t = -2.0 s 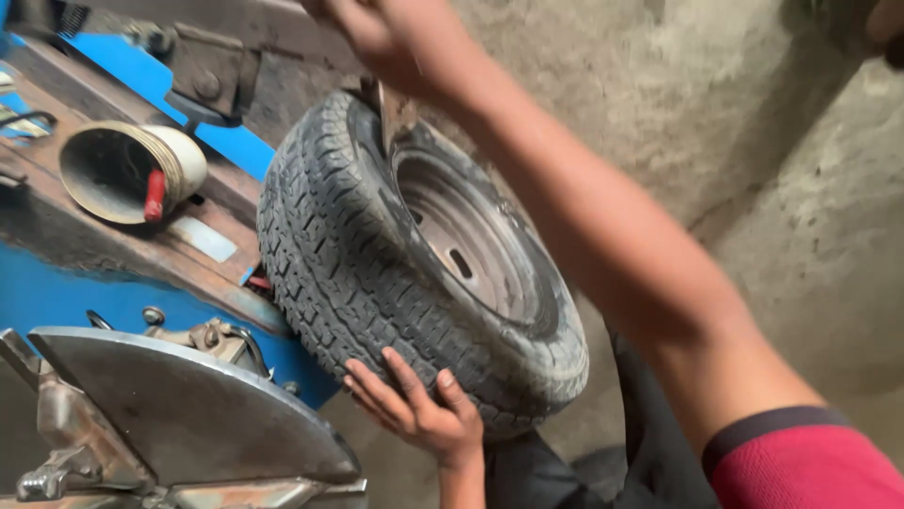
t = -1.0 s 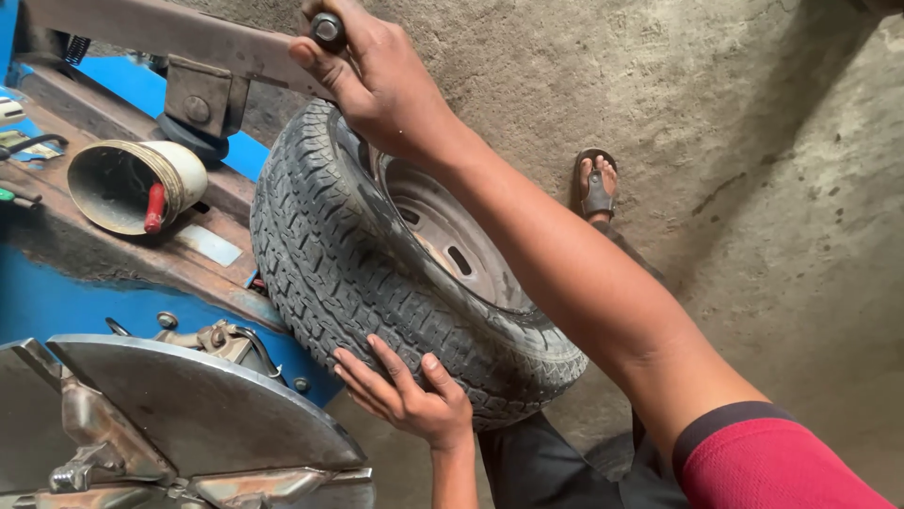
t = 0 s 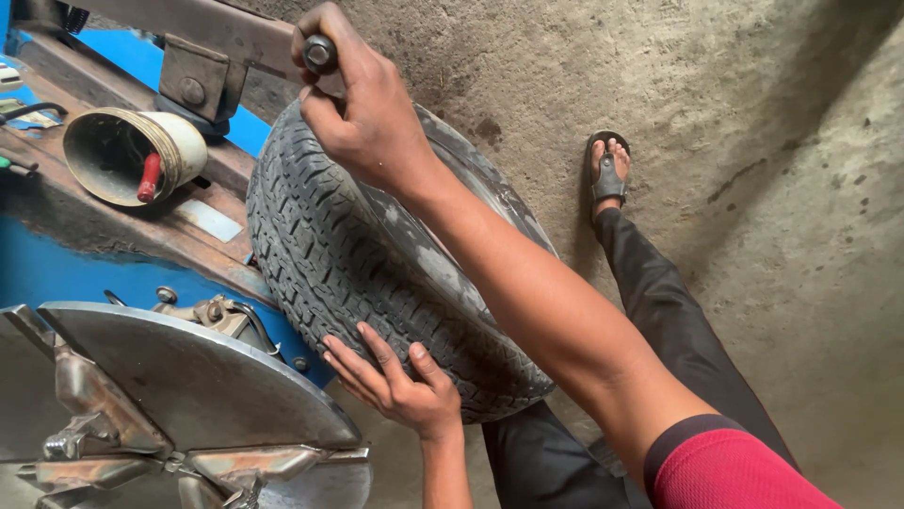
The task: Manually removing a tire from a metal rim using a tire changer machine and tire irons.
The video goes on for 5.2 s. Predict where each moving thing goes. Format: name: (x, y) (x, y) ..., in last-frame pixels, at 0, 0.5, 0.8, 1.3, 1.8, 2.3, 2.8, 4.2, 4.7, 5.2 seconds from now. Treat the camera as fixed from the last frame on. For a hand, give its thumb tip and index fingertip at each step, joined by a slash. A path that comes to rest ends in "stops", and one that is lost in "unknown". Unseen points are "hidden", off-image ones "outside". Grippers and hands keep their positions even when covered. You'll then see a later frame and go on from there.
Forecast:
car tire on steel rim: (391, 269) (400, 263) (395, 252) (404, 263) (395, 252) (385, 240) (380, 243) (347, 256) (332, 218) (389, 266)
bead breaker arm with lever handle: (254, 38) (243, 28) (231, 17) (257, 14) (255, 14) (281, 29) (289, 53) (171, 40) stops
red-handled brush: (148, 175) (148, 175) (148, 175) (148, 175) (148, 175) (148, 175) (148, 175) (148, 175) (102, 167) (407, 165)
left hand: (412, 344)/(361, 321) (407, 342)/(361, 318) (407, 337)/(363, 312) (401, 331)/(358, 307) (400, 332)/(358, 306) (397, 328)/(355, 303) (395, 325)/(354, 300) (405, 356)/(389, 333) (419, 367)/(412, 337) (406, 371)/(397, 345)
right hand: (314, 95)/(307, 53) (263, 19)/(308, 43) (253, 9)/(281, 12) (281, 44)/(297, 44) (300, 24)/(306, 31) (327, 19)/(348, 44) (316, 34)/(335, 60) (265, 208)/(248, 140) (124, 196)/(125, 183) (419, 168)/(406, 170)

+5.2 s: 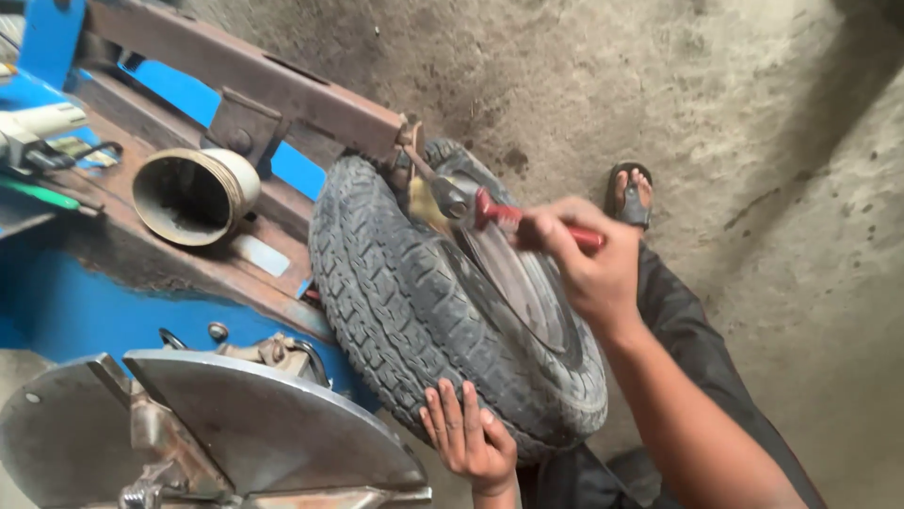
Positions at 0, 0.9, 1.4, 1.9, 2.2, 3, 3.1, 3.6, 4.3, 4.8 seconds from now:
car tire on steel rim: (455, 304) (440, 296) (426, 329) (449, 288) (453, 293) (448, 297) (450, 297) (449, 293) (451, 286) (446, 284)
bead breaker arm with lever handle: (322, 106) (322, 106) (322, 106) (327, 66) (330, 43) outside outside (322, 20) (325, 48) (332, 56)
red-handled brush: (497, 215) (448, 206) (210, 186) stops
left hand: (478, 409)/(465, 382) (483, 400)/(469, 373) (491, 401)/(480, 374) (480, 404)/(465, 376) (461, 391)/(445, 363) (464, 369)/(444, 339) (461, 368)/(441, 338) (444, 364)/(424, 334) (445, 365)/(422, 336) unknown
right hand: (520, 222)/(501, 222) (457, 221)/(459, 219) (256, 247)/(239, 156) unknown

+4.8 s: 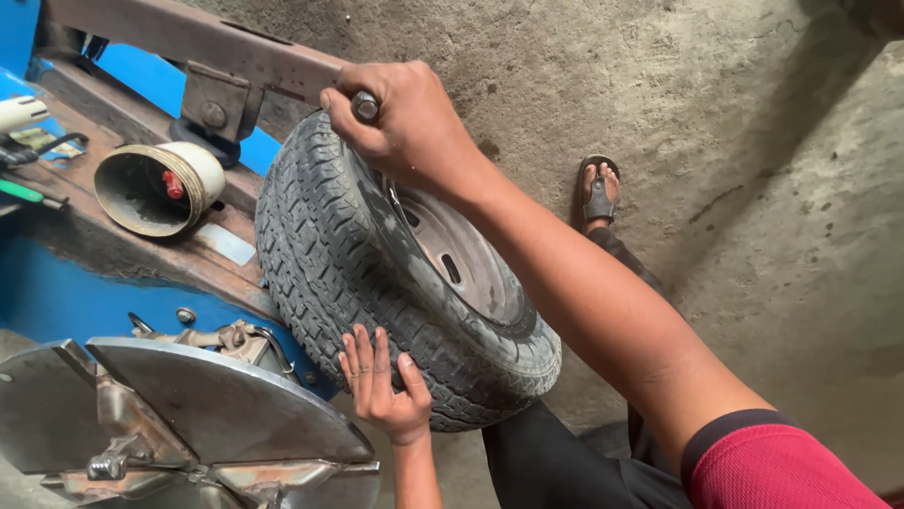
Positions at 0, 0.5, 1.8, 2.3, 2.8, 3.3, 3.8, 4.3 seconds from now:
bead breaker arm with lever handle: (275, 66) (280, 73) (300, 78) (300, 81) (296, 83) (296, 88) (294, 88) hidden
right hand: (328, 97)/(342, 100) (326, 95)/(341, 100) (328, 95)/(362, 106) (327, 95)/(348, 91) (324, 96)/(347, 95) (333, 91)/(353, 92) (327, 91)/(341, 70) unknown

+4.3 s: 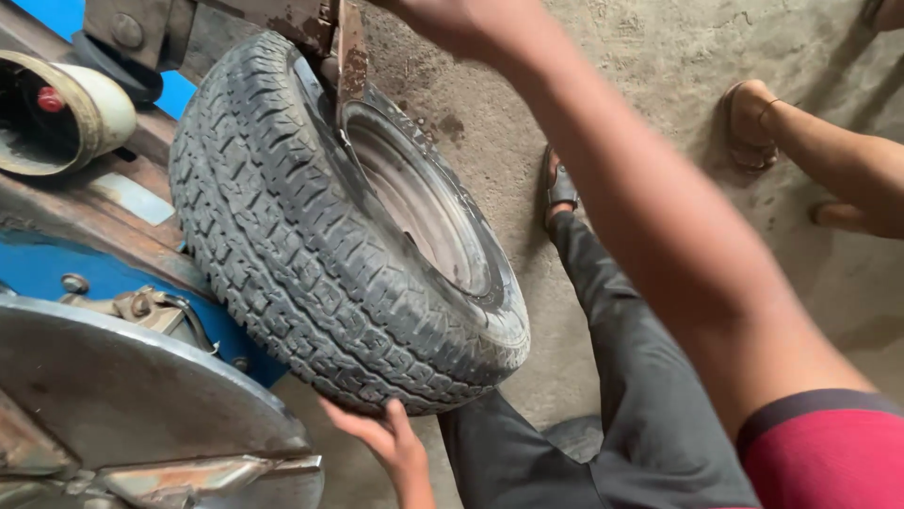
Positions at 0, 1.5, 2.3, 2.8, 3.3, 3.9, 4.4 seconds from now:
car tire on steel rim: (347, 233) (406, 218) (403, 218) (402, 222) (395, 234) (387, 240) (383, 239)
left hand: (400, 398)/(333, 393) (414, 282)/(334, 259) (417, 279)/(338, 254) (420, 280)/(339, 258) (414, 279)/(335, 259) (410, 283)/(333, 260) (405, 282)/(330, 261)

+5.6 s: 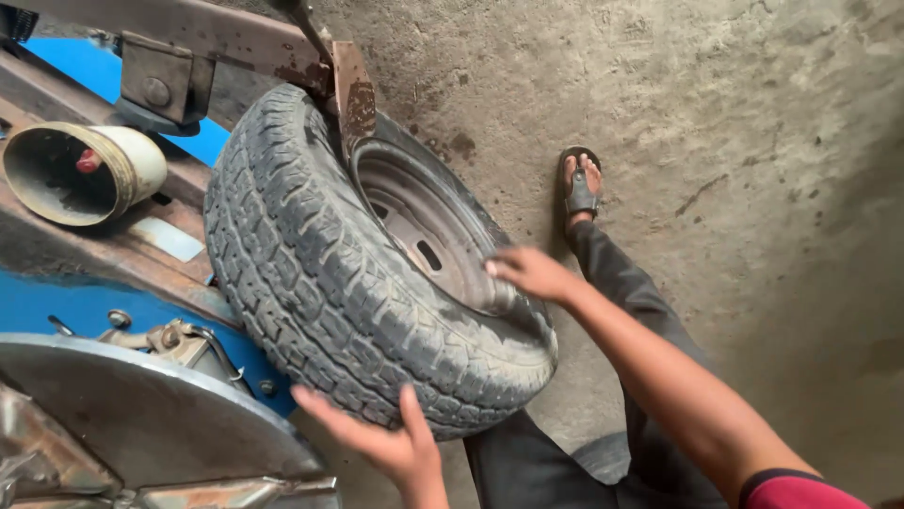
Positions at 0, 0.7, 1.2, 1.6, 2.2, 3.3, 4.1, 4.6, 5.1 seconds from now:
car tire on steel rim: (379, 262) (380, 245) (378, 283) (370, 262) (374, 257) (367, 255) (366, 247) stops
bead breaker arm with lever handle: (247, 40) (247, 40) outside outside outside outside outside outside outside
left hand: (414, 374)/(340, 372) (410, 371)/(329, 383) (404, 367)/(332, 352) (397, 358)/(326, 344) (405, 360)/(331, 344) (408, 354)/(335, 340) (403, 359)/(342, 341) (401, 356)/(346, 332) (402, 354)/(349, 327)
right hand: (486, 260)/(484, 253) (472, 262)/(467, 275) outside outside outside (245, 23)/outside (394, 154)/(397, 80) (406, 62)/(393, 20) outside

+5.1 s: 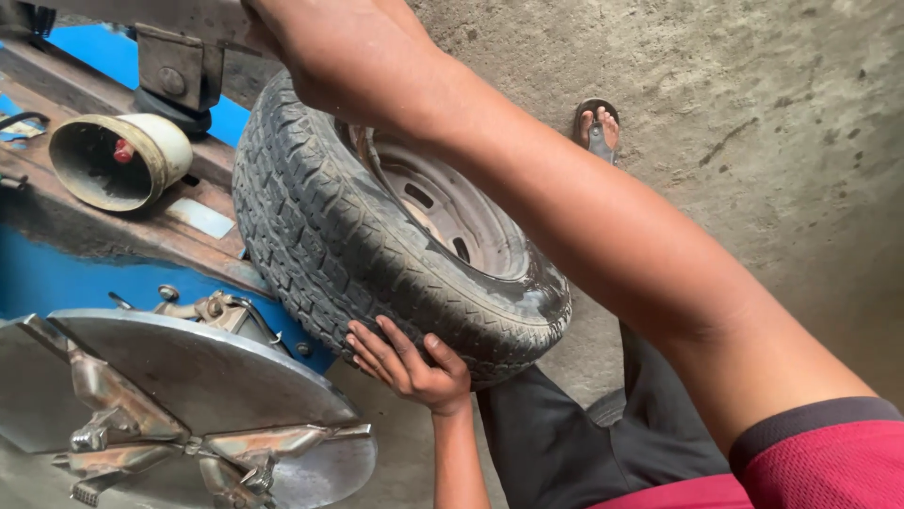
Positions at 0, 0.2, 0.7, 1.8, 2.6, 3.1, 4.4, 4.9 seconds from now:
car tire on steel rim: (395, 233) (397, 233) (386, 235) (381, 236) (377, 238) (375, 239) (365, 236) (369, 235)
bead breaker arm with lever handle: (219, 21) (226, 14) outside (230, 5) (247, 32) (240, 55) hidden (226, 81)
left hand: (428, 336)/(380, 312) (422, 334)/(374, 312) (386, 328)/(343, 301) (392, 326)/(350, 303) (389, 326)/(345, 302) (390, 325)/(346, 302) stops
right hand: (253, 21)/(249, 0) (254, 23)/(257, 3) (280, 61)/(280, 26) (280, 77)/(276, 46) (278, 66)/(258, 37) (278, 66)/(266, 51) unknown

